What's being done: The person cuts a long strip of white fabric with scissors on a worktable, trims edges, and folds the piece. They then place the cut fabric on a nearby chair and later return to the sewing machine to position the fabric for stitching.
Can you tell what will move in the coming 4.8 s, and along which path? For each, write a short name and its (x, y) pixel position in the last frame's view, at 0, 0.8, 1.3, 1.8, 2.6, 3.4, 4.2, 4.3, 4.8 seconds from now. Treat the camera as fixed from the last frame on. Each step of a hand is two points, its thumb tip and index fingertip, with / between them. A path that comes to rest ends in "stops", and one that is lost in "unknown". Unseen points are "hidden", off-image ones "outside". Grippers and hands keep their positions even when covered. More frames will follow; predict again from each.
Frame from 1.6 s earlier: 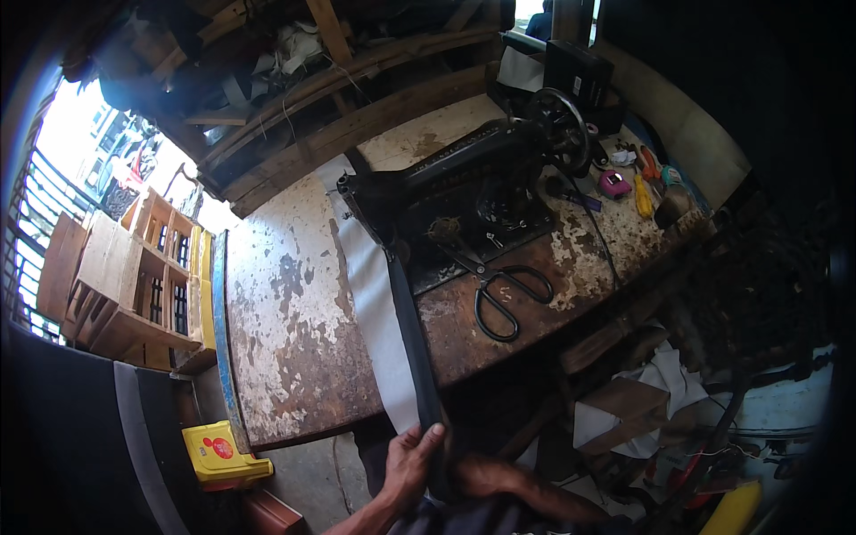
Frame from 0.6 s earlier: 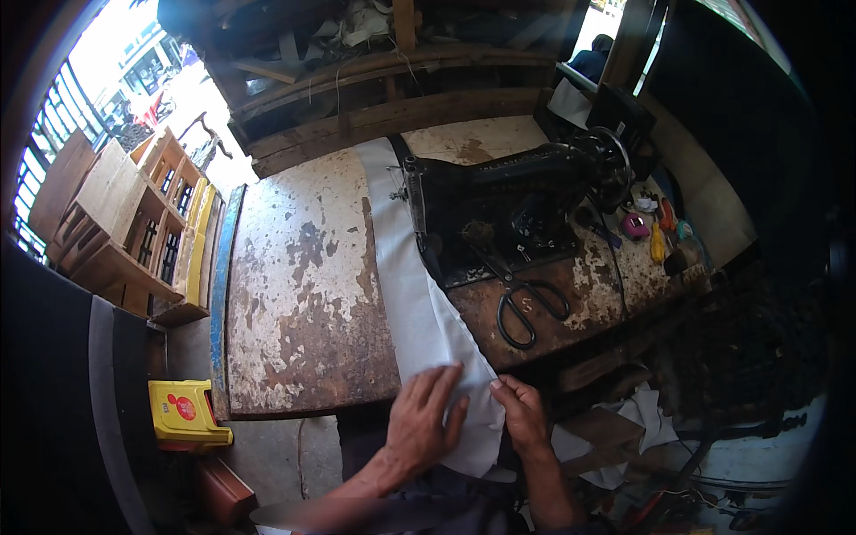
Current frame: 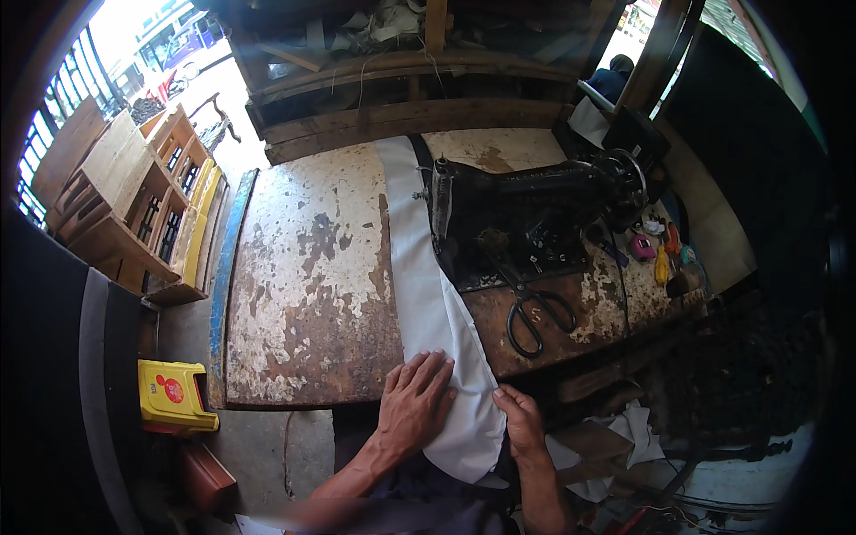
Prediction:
long white and tan fabric strip with black edging: (433, 316) (423, 285) (425, 271) (421, 270) (395, 285) (387, 281) (380, 277) stops
large black scissors: (524, 298) (524, 298) (524, 298) (524, 298) (524, 298) (531, 298) (423, 363) (423, 365) (415, 367)
left hand: (449, 394)/(449, 363) (463, 321)/(450, 282) (470, 328)/(459, 296) (446, 322)/(439, 309) (385, 385)/(373, 379) (398, 334)/(379, 329) (391, 323)/(381, 314) stops
right hand: (496, 393)/(483, 391) (504, 286)/(496, 284) (454, 212)/(446, 192) (639, 172)/(640, 165) (600, 101)/(599, 111) (542, 324)/(543, 284) (430, 384)/(437, 363) (426, 383)/(436, 361) (406, 391)/(426, 360)

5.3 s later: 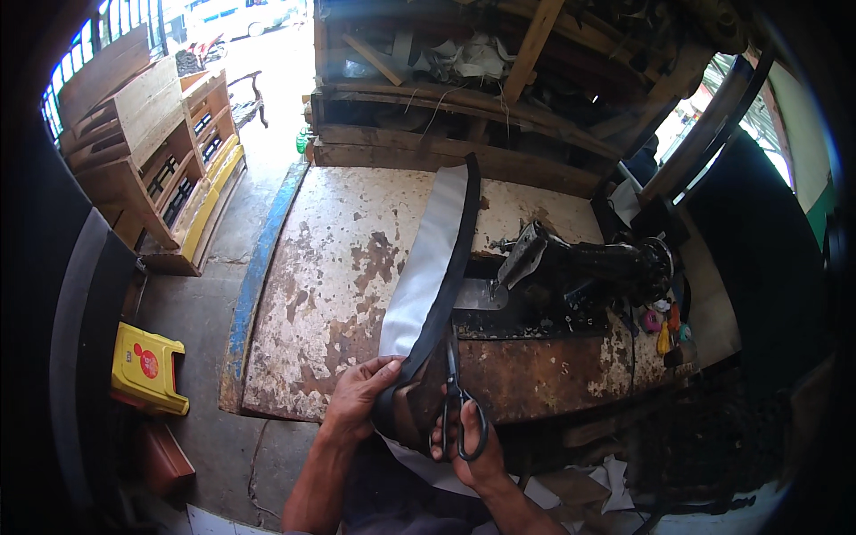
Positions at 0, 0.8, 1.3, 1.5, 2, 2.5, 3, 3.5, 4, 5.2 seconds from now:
long white and tan fabric strip with black edging: (419, 318) (415, 326) (410, 359) (317, 342) (354, 397) (377, 407) (369, 404) (381, 407) (363, 415) (414, 400)
large black scissors: (453, 391) (522, 359) stops
left hand: (395, 362)/(406, 362) (380, 413)/(385, 404) (285, 399)/(292, 410) (205, 387)/(234, 387) (345, 467)/(380, 439) (323, 439)/(337, 432) (329, 421)/(357, 410) (351, 464)/(337, 434) (351, 445)/(341, 416) (408, 387)/(417, 389)
right hand: (472, 402)/(445, 393) (470, 381)/(480, 355) (464, 408)/(470, 418) (589, 347)/(593, 351) (406, 420)/(375, 414) (428, 430)/(425, 414) (427, 446)/(414, 414) (404, 420)/(409, 406) (386, 419)/(389, 398) (478, 386)/(470, 394)

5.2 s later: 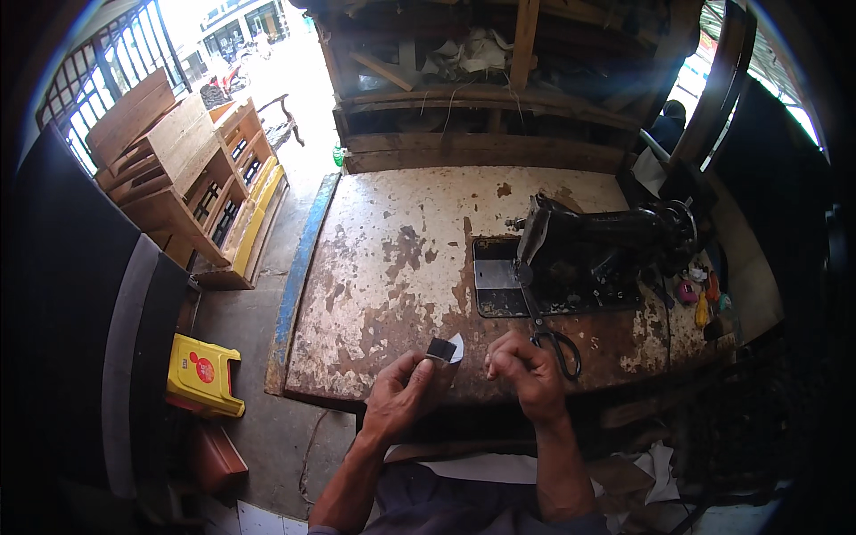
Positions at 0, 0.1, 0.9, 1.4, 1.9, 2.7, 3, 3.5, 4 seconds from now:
long white and tan fabric strip with black edging: (439, 374) (439, 374) (465, 384) (426, 379) (464, 369) (483, 299) (430, 324) (435, 332) (446, 327)
large black scissors: (543, 330) (543, 330) (543, 330) (543, 330) (543, 330) (543, 330) (543, 330) (543, 330) (541, 347)
left hand: (431, 362)/(443, 365) (432, 361)/(442, 365) (460, 374)/(453, 372) (441, 371)/(433, 371) (443, 336)/(461, 323) (427, 360)/(443, 358) (415, 326)/(432, 315) (434, 371)/(440, 362) (458, 374)/(464, 361)
right hand: (493, 356)/(488, 365) (500, 351)/(495, 362) (524, 361)/(518, 383) (569, 339)/(568, 361) (477, 364)/(473, 319) (595, 216)/(615, 157) (446, 362)/(461, 325) (507, 326)/(528, 301) (536, 328)/(548, 311)

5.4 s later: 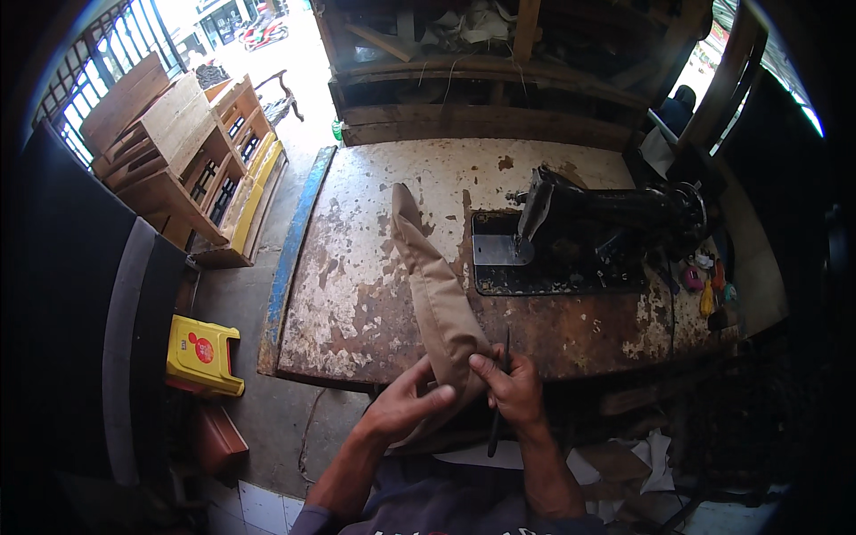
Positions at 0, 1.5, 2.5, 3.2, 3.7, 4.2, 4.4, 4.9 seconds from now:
long white and tan fabric strip with black edging: (445, 318) (401, 299) (427, 302) (440, 287) (434, 286) (432, 284) stops
large black scissors: (502, 388) (486, 463) (483, 402) (490, 464) (470, 431) (477, 417) (475, 415) (474, 409)
left hand: (447, 383)/(460, 362) (392, 338)/(409, 334) (422, 349)/(435, 342) (436, 328)/(450, 327) (428, 331)/(443, 325) (429, 329)/(444, 326) (424, 327)/(440, 328) (421, 324)/(438, 326)
right hand: (475, 355)/(476, 369) (471, 477)/(461, 473) (456, 388)/(460, 378) (472, 481)/(456, 457) (472, 460)/(474, 420) (462, 458)/(480, 412) (461, 456)/(478, 409) (459, 456)/(478, 404)

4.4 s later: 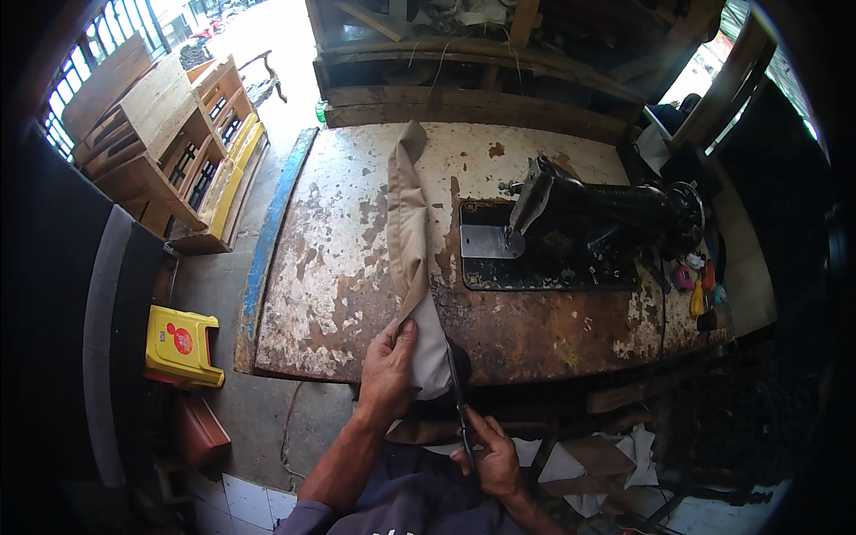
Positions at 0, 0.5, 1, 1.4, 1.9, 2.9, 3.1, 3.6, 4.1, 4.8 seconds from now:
large black scissors: (463, 417) (463, 409) (460, 399) (462, 406) (505, 363) (530, 320) (530, 322) (482, 415) (469, 410) (468, 409)
left hand: (409, 323)/(425, 323) (405, 320)/(422, 322) (425, 325)/(437, 329) (421, 322)/(426, 322) (432, 334)/(432, 324) stops
right hand: (447, 456)/(464, 407) (445, 455)/(464, 403) (458, 456)/(462, 400) (457, 451)/(461, 398) (492, 395)/(510, 352) (547, 344)/(556, 317) (535, 360)/(552, 324) (477, 455)/(482, 402) (463, 447)/(466, 403) (472, 439)/(457, 399)

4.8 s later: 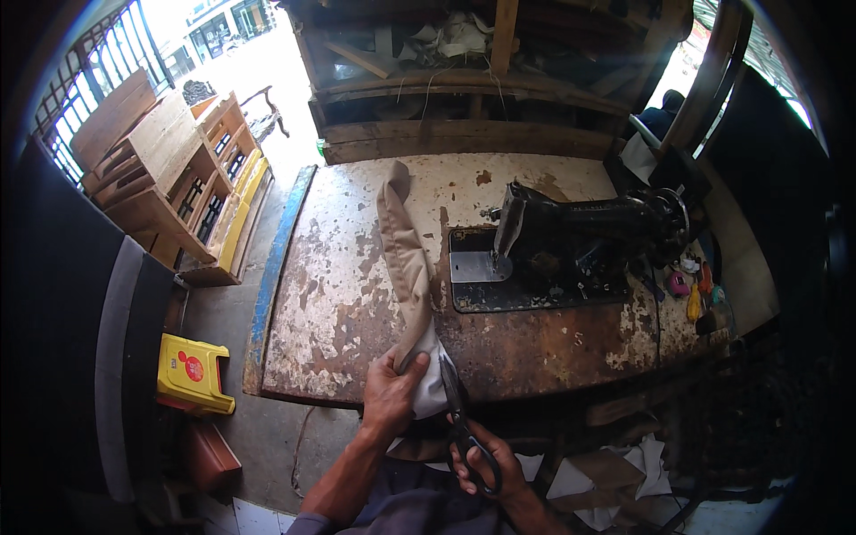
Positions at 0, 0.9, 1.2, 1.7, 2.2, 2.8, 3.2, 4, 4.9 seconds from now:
long white and tan fabric strip with black edging: (415, 297) (423, 308) (429, 306) (426, 300) (425, 298) (420, 299) (416, 298) stops
large black scissors: (461, 425) (484, 373) (475, 391) (463, 440) (461, 435) (457, 433) (461, 435) (466, 438) (464, 430)
left hand: (425, 354)/(427, 346) (424, 372)/(427, 367) (437, 376)/(430, 358) (428, 363)/(422, 349) (430, 363)/(424, 350) (430, 366)/(424, 355) (425, 367)/(419, 356) (420, 367)/(413, 352) (411, 367)/(405, 359)
right hand: (465, 454)/(452, 416) (456, 397)/(474, 363) (455, 413)/(479, 382) (454, 467)/(448, 443) (463, 454)/(445, 437) (471, 447)/(439, 431) (483, 447)/(440, 436) (491, 442)/(443, 438) (467, 452)/(450, 427)

